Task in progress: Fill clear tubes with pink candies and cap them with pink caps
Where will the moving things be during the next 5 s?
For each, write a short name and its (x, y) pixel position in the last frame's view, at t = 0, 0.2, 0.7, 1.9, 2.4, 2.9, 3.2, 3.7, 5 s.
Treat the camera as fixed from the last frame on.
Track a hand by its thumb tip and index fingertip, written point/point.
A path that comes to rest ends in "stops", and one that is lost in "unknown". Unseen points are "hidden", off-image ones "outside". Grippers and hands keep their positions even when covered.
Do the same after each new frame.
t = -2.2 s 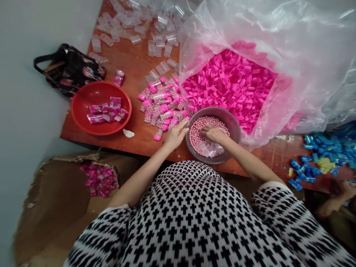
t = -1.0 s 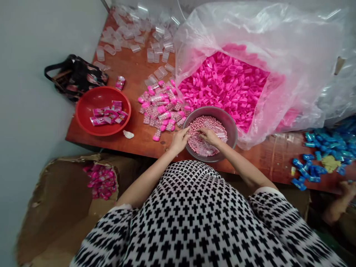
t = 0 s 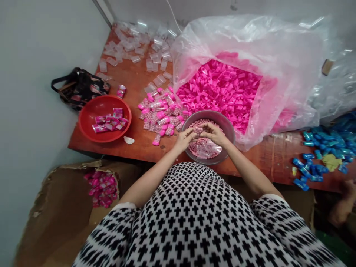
clear plastic tube: (198, 132) (203, 131) (206, 138) (201, 128) (207, 127) (205, 128) (203, 127) (200, 126) (201, 131)
pink flip cap: hidden hidden hidden (247, 111) (213, 128) (213, 131) (214, 129) (217, 124) (206, 130)
left hand: (197, 133)/(199, 129) (202, 134)/(203, 129) (204, 139)/(207, 136) (205, 120)/(208, 122) (207, 129)/(211, 124) (205, 129)/(206, 124) (202, 128)/(203, 123) (202, 127)/(202, 123) (202, 133)/(202, 129)
right hand: (201, 135)/(199, 128) (204, 135)/(201, 129) (206, 141)/(204, 137) (246, 110)/(246, 108) (212, 134)/(208, 124) (209, 135)/(206, 125) (212, 134)/(209, 126) (215, 127)/(214, 122) (211, 129)/(208, 128)

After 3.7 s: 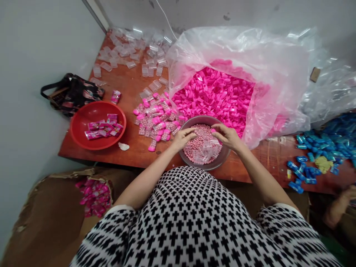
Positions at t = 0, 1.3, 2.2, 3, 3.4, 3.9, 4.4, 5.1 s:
clear plastic tube: (196, 133) (197, 139) (166, 120) hidden hidden hidden hidden hidden
pink flip cap: (213, 131) (202, 138) (169, 117) hidden hidden hidden hidden hidden
clear plastic tube: hidden hidden (211, 139) (197, 137) (203, 131) (192, 139) (203, 140) (196, 136)
left hand: (197, 135)/(198, 130) (197, 141)/(198, 136) (175, 121)/(175, 113) (195, 136)/(197, 137) (190, 137)/(190, 135) (187, 139)/(188, 132) (203, 142)/(204, 137) (200, 138)/(199, 135)
right hand: (211, 135)/(210, 129) (207, 138)/(203, 135) (208, 133)/(208, 133) (197, 139)/(197, 135) (203, 131)/(202, 132) (193, 141)/(191, 134) (206, 144)/(202, 137) (231, 117)/(228, 115)

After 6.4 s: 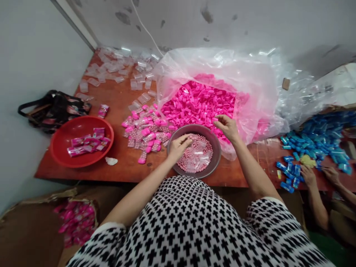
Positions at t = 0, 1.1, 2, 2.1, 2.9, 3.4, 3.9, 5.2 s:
clear plastic tube: (188, 140) (187, 147) (186, 145) (186, 146) (183, 141) (154, 138) hidden hidden
pink flip cap: (216, 120) (193, 149) (194, 145) (193, 145) (187, 138) (157, 134) hidden hidden
clear plastic tube: hidden hidden hidden hidden hidden hidden (179, 143) (189, 149)
left hand: (192, 140)/(192, 136) (192, 150)/(196, 149) (187, 146)/(189, 142) (186, 146)/(189, 143) (185, 140)/(188, 136) (158, 137)/(156, 131) (167, 153)/(168, 147) (188, 152)/(189, 147)
right hand: (214, 121)/(213, 118) (196, 153)/(189, 146) (204, 136)/(195, 139) (203, 135)/(191, 143) (186, 132)/(180, 136) (185, 158)/(180, 158) (180, 148)/(178, 146) (191, 154)/(188, 147)

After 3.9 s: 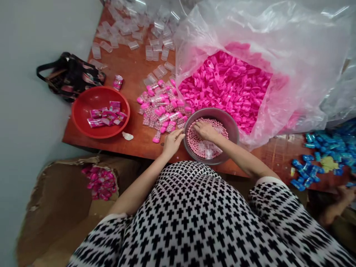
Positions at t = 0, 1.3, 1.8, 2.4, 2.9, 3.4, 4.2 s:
clear plastic tube: (195, 127) (208, 134) (210, 134) (205, 127) (203, 121) (206, 123) (216, 125)
pink flip cap: hidden hidden hidden hidden (245, 99) (257, 95) (224, 120)
left hand: (184, 135)/(185, 130) (206, 137)/(207, 132) (209, 135)/(209, 133) (207, 127)/(208, 125) (206, 119)/(206, 116) (211, 123)/(211, 120) (216, 127)/(218, 122)
right hand: (195, 132)/(194, 129) (210, 140)/(207, 132) (210, 140)/(208, 134) (242, 106)/(240, 104) (247, 100)/(245, 100) (255, 93)/(255, 90) (227, 125)/(224, 117)

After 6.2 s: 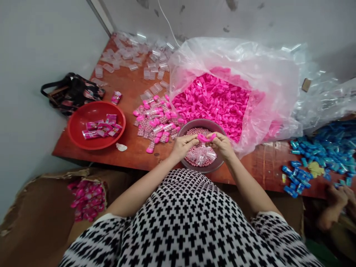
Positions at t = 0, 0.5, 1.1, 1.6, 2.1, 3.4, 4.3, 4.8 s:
clear plastic tube: (197, 140) (187, 155) (167, 130) hidden hidden hidden hidden hidden
pink flip cap: (205, 138) (192, 153) (171, 127) hidden hidden hidden hidden hidden
clear plastic tube: hidden hidden (195, 142) (187, 145) (193, 142) (194, 139) (199, 132) (202, 141)
pink flip cap: hidden hidden hidden hidden hidden hidden (203, 129) (206, 140)
left hand: (199, 141)/(201, 137) (191, 154)/(194, 154) (170, 132)/(170, 127) (175, 144)/(176, 140) (194, 146)/(195, 138) (197, 141)/(197, 137) (200, 134)/(202, 130) (204, 142)/(207, 140)
right hand: (213, 140)/(207, 137) (191, 150)/(190, 153) (196, 144)/(194, 144) (188, 148)/(185, 146) (196, 146)/(193, 137) (211, 125)/(210, 123) (205, 132)/(202, 128) (208, 144)/(206, 141)

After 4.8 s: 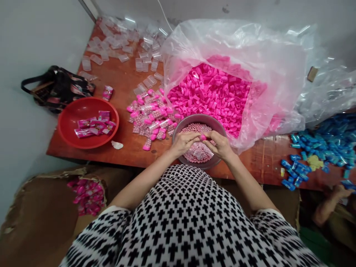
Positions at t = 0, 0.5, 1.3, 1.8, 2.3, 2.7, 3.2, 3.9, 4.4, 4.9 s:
clear plastic tube: (199, 138) (197, 140) (191, 136) (163, 117) hidden hidden hidden hidden hidden hidden
pink flip cap: (203, 137) (201, 138) (195, 134) (167, 113) hidden hidden hidden hidden hidden hidden
clear plastic tube: hidden hidden hidden (204, 133) (200, 134) (193, 137) (188, 134) (191, 140) (194, 144) (188, 138)
left hand: (201, 140)/(204, 137) (200, 141)/(202, 138) (191, 135)/(194, 132) (168, 117)/(168, 110) (191, 144)/(192, 137) (193, 138)/(193, 138) (177, 141)/(177, 140) (189, 142)/(190, 138) (195, 146)/(196, 142) (191, 138)/(192, 136)
right hand: (205, 142)/(202, 138) (202, 143)/(200, 138) (194, 131)/(189, 133) (203, 130)/(205, 128) (198, 136)/(199, 131) (194, 135)/(197, 130) (189, 136)/(188, 138) (192, 145)/(191, 138) (195, 148)/(194, 146) (229, 123)/(227, 123)

